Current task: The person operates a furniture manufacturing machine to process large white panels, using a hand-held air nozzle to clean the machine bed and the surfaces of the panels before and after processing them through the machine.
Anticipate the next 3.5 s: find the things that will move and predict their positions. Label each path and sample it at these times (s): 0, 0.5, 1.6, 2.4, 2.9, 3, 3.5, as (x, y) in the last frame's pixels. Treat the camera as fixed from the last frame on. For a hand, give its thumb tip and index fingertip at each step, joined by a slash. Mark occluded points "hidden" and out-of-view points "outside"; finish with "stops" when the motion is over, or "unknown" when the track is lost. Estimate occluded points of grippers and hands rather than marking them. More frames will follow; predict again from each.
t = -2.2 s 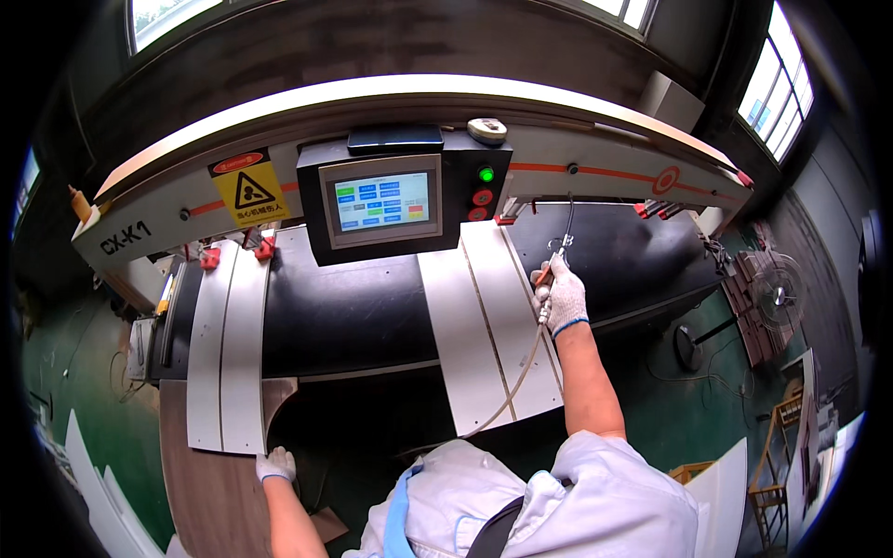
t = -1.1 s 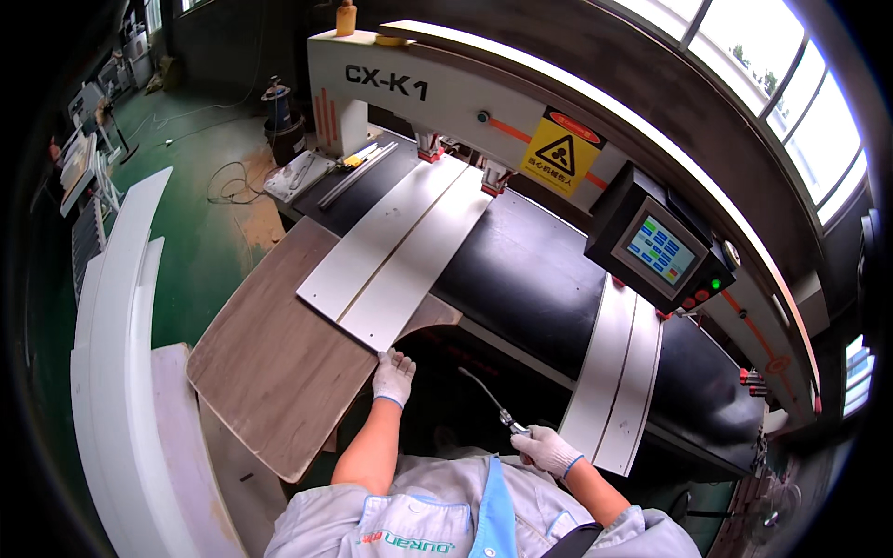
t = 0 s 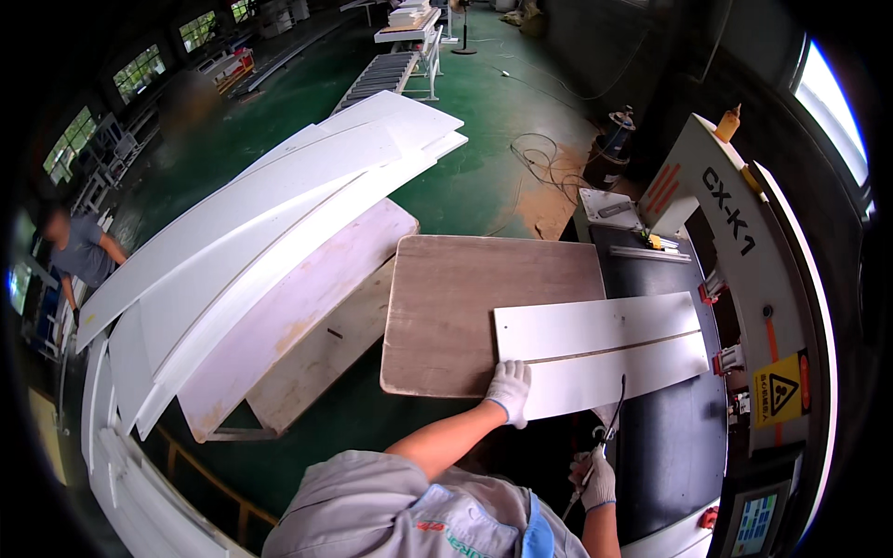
air nozzle with hose: (604, 435) (524, 410) (174, 529) (176, 489) (240, 397) (252, 392) hidden
narrow white panel with one groove: (607, 350) (460, 405) outside outside (150, 536) stops
wide white panel with edge groove: (328, 181) (328, 181) (328, 181) (328, 181) (328, 181) (328, 181) (220, 238)
left hand: (521, 418)/(525, 370) (355, 424)/(358, 439) outside outside outside (156, 508)/(154, 507) (174, 359)/(174, 369)
right hand: (601, 448)/(587, 459) (527, 404)/(518, 419) (179, 526)/(188, 531) (178, 493)/(190, 498) (242, 406)/(248, 418) (253, 396)/(259, 409) (322, 375)/(324, 391)

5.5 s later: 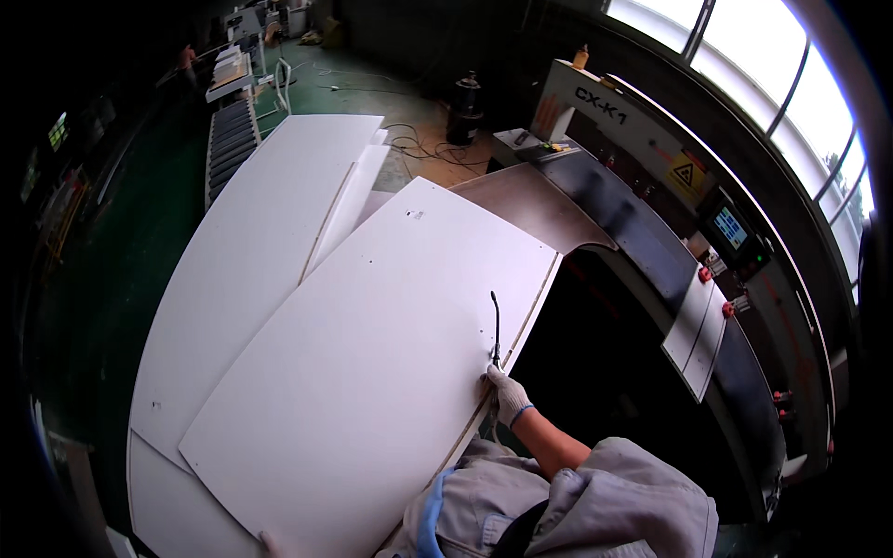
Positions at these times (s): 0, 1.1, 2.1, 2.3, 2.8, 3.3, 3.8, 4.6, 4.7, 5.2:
air nozzle with hose: (494, 356) (623, 290) (612, 253) (633, 205) (647, 164) (709, 433) (710, 396) (679, 290) (660, 271) (356, 365)
narrow white panel with two grooves: (696, 332) (696, 332) (696, 332) (696, 332) (696, 332) (696, 332) (691, 333) (638, 311) (623, 303) (374, 460)
wide white panel with edge groove: (377, 370) (534, 263) (543, 245) (542, 241) (533, 234) stops
left hand: (279, 536)/(273, 528) (433, 351)/(428, 364) (486, 313)/(465, 315) (494, 310)/(468, 305) (485, 320)/(462, 315) (576, 275)/(570, 269) (659, 348)/(654, 355) (633, 392)/(621, 389) (611, 406)/(598, 400) (480, 523)/(463, 517)
right hand: (495, 363)/(488, 376) (619, 296)/(617, 307) (614, 257)/(615, 271) (630, 213)/(628, 221) (636, 170)/(633, 175) (699, 426)/(692, 432) (708, 403)/(702, 415) (681, 297)/(675, 305) (662, 276)/(659, 288) (375, 365)/(398, 372)

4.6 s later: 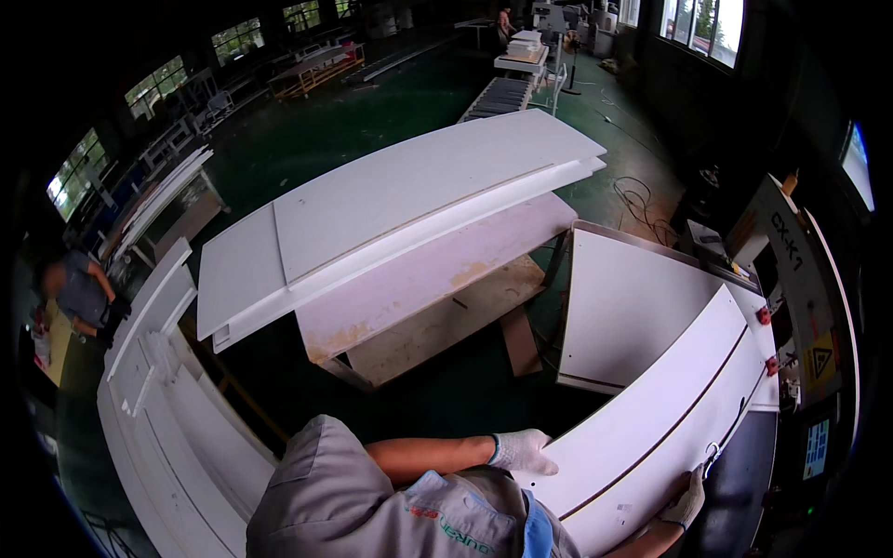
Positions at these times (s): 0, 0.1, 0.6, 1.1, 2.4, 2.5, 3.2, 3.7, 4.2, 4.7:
air nozzle with hose: (712, 453) (703, 404) (407, 236) (217, 346) (432, 317) (441, 314) (493, 261) (465, 259) (465, 261) (451, 245)
narrow white panel with two grooves: (656, 432) (640, 397) (362, 291) (244, 405) (177, 448) stops
wide white panel with edge groove: (433, 184) (433, 184) (433, 184) (433, 184) (433, 184) (433, 184) (425, 239) (398, 271) (385, 286) (317, 355)
left hand: (557, 470)/(559, 464) (525, 451)/(530, 443) (354, 391)/(358, 387) (294, 460)/(300, 460) (217, 412)/(220, 411) (231, 384)/(232, 386) (329, 332)/(331, 335) (344, 382)/(347, 386) (266, 325)/(273, 337) (208, 453)/(224, 468)
right hand: (708, 463)/(695, 466) (701, 411)/(689, 421) (416, 245)/(425, 263) (230, 346)/(244, 350) (435, 323)/(436, 338) (441, 322)/(443, 337) (495, 262)/(485, 277) (465, 258)/(458, 270) (469, 248)/(454, 264) (444, 242)/(435, 259)

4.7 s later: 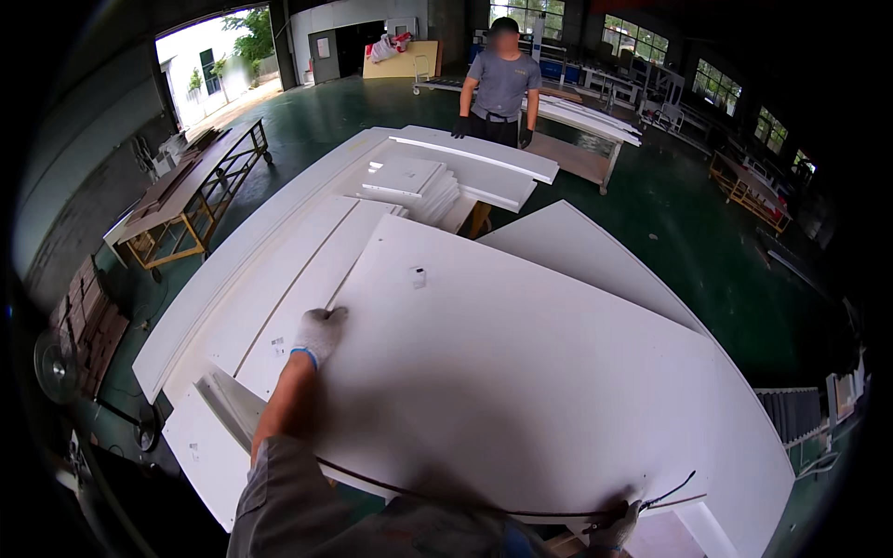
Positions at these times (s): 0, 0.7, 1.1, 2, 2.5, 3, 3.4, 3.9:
air nozzle with hose: (643, 505) (403, 336) (392, 333) outside outside outside outside outside
wide white panel with edge groove: (502, 377) (282, 369) (290, 334) (276, 328) (276, 328) (273, 362) (269, 345) (273, 329)
left hand: (347, 310)/(339, 327) (173, 478)/(182, 490) (171, 449)/(169, 459) (406, 508)/(418, 475) outside/(369, 557) (274, 530)/(278, 500) (262, 506)/(264, 479) (274, 505)/(288, 481)
right hand: (647, 496)/(627, 492) (391, 339)/(388, 359) (387, 343)/(384, 359) outside outside outside outside outside

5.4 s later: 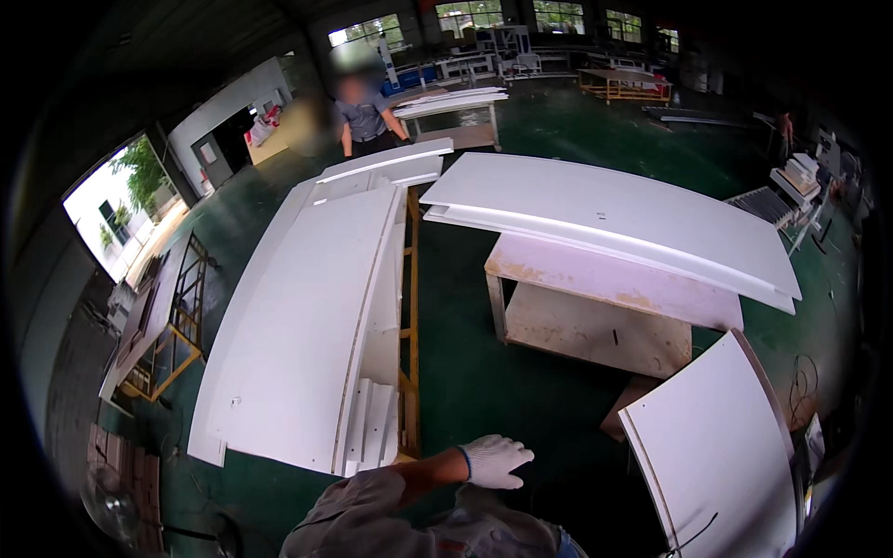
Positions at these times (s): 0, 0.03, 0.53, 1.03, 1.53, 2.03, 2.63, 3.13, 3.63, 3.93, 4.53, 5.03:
air nozzle with hose: (678, 548) (678, 543) hidden hidden hidden hidden hidden (691, 505) (672, 487) (644, 473) (583, 439) (616, 452)
left hand: (521, 481)/(528, 459) (519, 482)/(524, 460) (492, 470)/(488, 448) (490, 453)/(489, 431) (491, 463)/(488, 441) (496, 463)/(496, 441) (493, 466)/(490, 444) (478, 471)/(475, 449) (477, 468)/(473, 446) (458, 456)/(450, 438) (443, 468)/(434, 448) (473, 456)/(468, 436)
right hand: (671, 551)/(652, 554) (675, 545)/(656, 548) (700, 509)/(677, 510) (699, 504)/(674, 507) (697, 504)/(672, 506) (693, 499)/(669, 502) (694, 495)/(671, 499) (692, 497)/(679, 497) (672, 481)/(652, 489) (597, 451)/(599, 441) (578, 456)/(574, 453) (608, 477)/(603, 482)

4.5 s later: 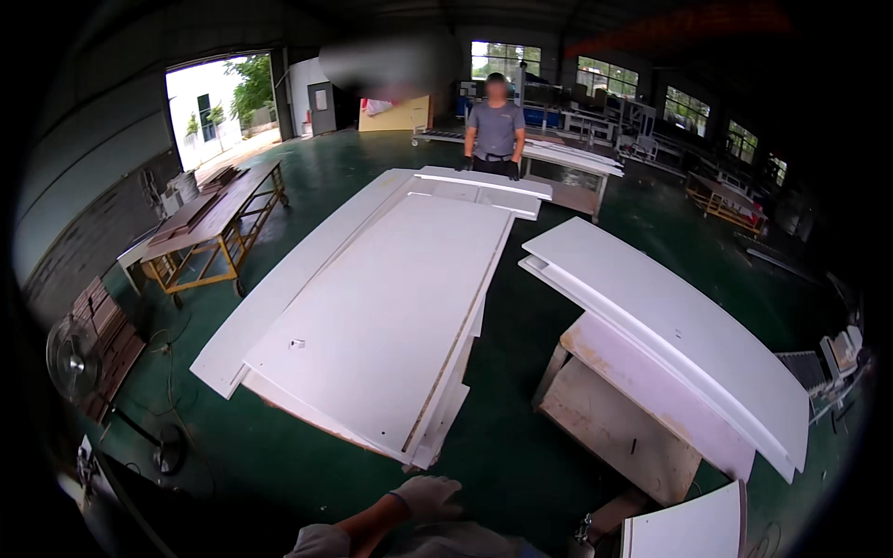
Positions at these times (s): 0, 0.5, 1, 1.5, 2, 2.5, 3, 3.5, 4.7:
air nozzle with hose: (583, 530) (603, 553) (604, 550) hidden hidden hidden hidden hidden hidden
left hand: (464, 510)/(461, 487) (497, 510)/(497, 489) (496, 512)/(497, 490) (498, 511)/(499, 488) (496, 508)/(501, 486) (497, 509)/(500, 488) (500, 513)/(502, 492) (499, 516)/(502, 495) unknown
right hand: (571, 543)/(568, 539) outside outside outside outside outside/(583, 557) outside/(582, 557) outside outside/(578, 554)

